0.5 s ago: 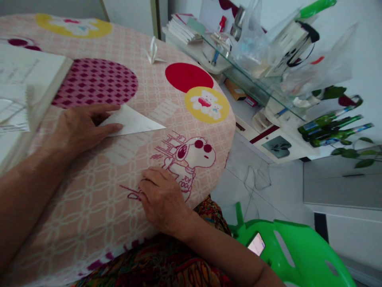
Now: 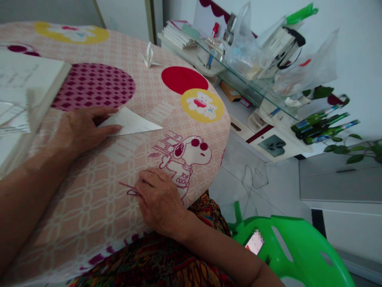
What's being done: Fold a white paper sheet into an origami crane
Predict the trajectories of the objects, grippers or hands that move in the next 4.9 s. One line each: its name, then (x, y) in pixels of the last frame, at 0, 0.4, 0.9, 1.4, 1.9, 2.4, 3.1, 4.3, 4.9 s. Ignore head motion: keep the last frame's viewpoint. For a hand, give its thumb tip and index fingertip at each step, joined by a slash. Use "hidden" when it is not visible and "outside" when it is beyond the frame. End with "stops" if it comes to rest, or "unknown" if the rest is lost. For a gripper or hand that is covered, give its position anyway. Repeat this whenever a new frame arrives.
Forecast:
small white origami paper sheet: (130, 123) (129, 123) (130, 123) (129, 122) (137, 117) (139, 121) (134, 112) (133, 120) (123, 106)
left hand: (120, 126)/(113, 109) (120, 126)/(113, 110) (120, 126)/(113, 109) (112, 121)/(113, 109) (123, 114)/(126, 105) (121, 120)/(121, 105) (109, 111)/(117, 112) (110, 121)/(99, 92) (88, 101)/(96, 103)
right hand: (137, 196)/(134, 192) (137, 197)/(133, 193) (137, 199)/(133, 193) (145, 149)/(136, 145) (137, 99)/(139, 113) (139, 113)/(141, 121) (147, 102)/(150, 109) (146, 108)/(148, 104) (147, 109)/(140, 103)

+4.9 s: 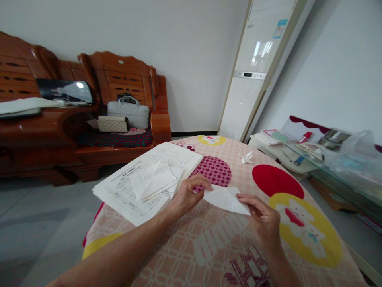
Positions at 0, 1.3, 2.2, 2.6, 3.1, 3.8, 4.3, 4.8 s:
small white origami paper sheet: (226, 199) (225, 213) (223, 211) stops
left hand: (209, 190)/(212, 191) (214, 234)/(216, 231) (206, 203)/(205, 206) (207, 202)/(204, 207) (205, 202)/(204, 208) (206, 202)/(204, 208) (206, 202)/(204, 209) (206, 201)/(211, 198)
right hand: (242, 207)/(239, 201) (241, 224)/(238, 226) (238, 208)/(239, 216) stops

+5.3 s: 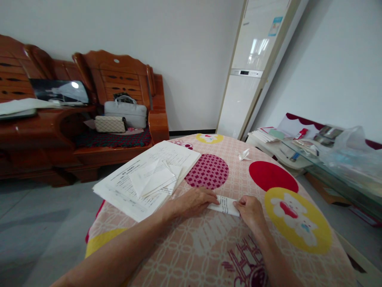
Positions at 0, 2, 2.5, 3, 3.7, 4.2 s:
small white origami paper sheet: (224, 205) (224, 206) (220, 204) (217, 205) (218, 205) (211, 202)
left hand: (211, 206)/(220, 208) (209, 222)/(214, 219) unknown
right hand: (236, 202)/(238, 209) (245, 219)/(246, 220) (224, 211)/(224, 211) (225, 211)/(225, 210) (231, 202)/(227, 189) (235, 207)/(229, 209)

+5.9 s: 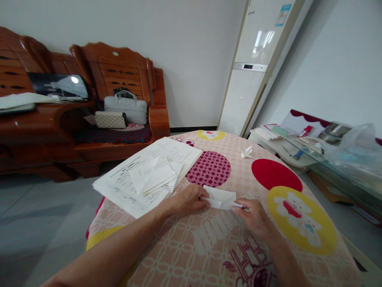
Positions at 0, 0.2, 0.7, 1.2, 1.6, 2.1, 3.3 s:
left hand: (207, 205)/(206, 209) (208, 197)/(204, 200) (206, 191)/(203, 195) (205, 191)/(201, 196) (205, 192)/(201, 195) (204, 191)/(200, 195) (205, 191)/(208, 188)

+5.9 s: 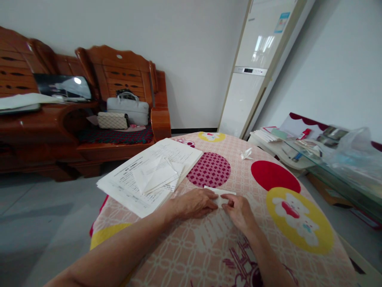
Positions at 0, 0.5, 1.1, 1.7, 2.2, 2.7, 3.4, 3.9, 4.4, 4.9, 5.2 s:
small white origami paper sheet: (220, 198) (218, 198) (219, 198) (219, 200) (221, 185) (220, 200) (220, 199) (221, 197) (221, 196) (221, 202) (222, 201)
right hand: (225, 205)/(220, 196) (225, 205)/(220, 196) (238, 194)/(235, 193) (234, 198)/(234, 200) (237, 194)/(232, 185) (233, 198)/(228, 195) (236, 196)/(233, 197) (238, 194)/(235, 186) (231, 201)/(231, 190) (231, 204)/(230, 195) (232, 201)/(231, 193)

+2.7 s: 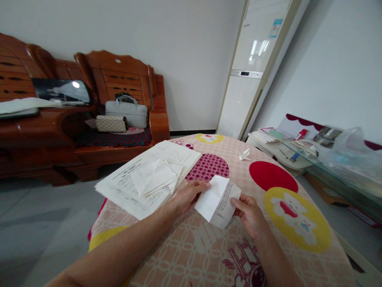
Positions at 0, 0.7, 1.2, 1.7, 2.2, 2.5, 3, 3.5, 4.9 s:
left hand: (212, 186)/(209, 192) (210, 185)/(202, 192) (213, 193)/(213, 183) (214, 194)/(213, 184) (209, 199)/(212, 190) (213, 196)/(214, 191) (215, 198)/(215, 191) (216, 195)/(216, 193) (214, 195)/(216, 195)
right hand: (232, 199)/(227, 196) (235, 196)/(232, 197) (236, 194)/(234, 187) (230, 202)/(230, 191) (230, 205)/(229, 196) (231, 201)/(230, 194) (229, 201)/(229, 195) (228, 201)/(228, 194) (232, 202)/(225, 201)

